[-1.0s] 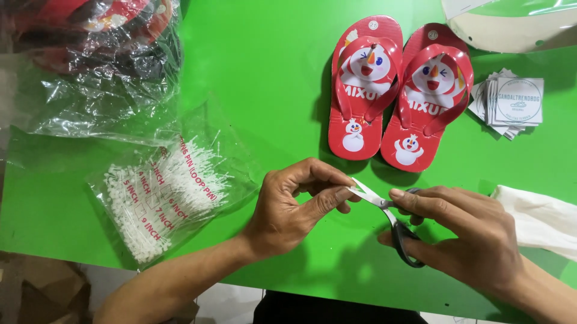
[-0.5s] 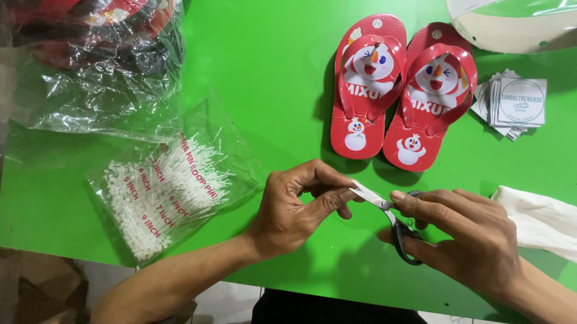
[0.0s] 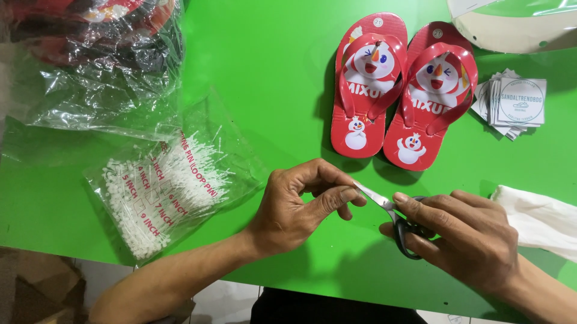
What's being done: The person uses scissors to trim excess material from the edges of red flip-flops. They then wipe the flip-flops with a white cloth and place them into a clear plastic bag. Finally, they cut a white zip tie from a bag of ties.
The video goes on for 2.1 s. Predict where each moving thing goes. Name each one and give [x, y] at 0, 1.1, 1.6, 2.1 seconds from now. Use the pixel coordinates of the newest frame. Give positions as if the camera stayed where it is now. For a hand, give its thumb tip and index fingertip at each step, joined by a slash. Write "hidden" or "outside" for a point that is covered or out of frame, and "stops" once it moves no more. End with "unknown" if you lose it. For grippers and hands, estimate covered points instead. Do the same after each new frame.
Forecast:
small black-handled scissors: [390, 208] [413, 220] [385, 210] [387, 210]
white plastic loop pin tie: hidden [380, 162] [380, 167] [382, 174]
left hand: [355, 196]/[355, 190] [347, 191]/[345, 182] [350, 198]/[349, 188] [351, 198]/[350, 189]
right hand: [387, 227]/[397, 200] [395, 240]/[421, 206] [377, 235]/[395, 200] [381, 229]/[394, 202]

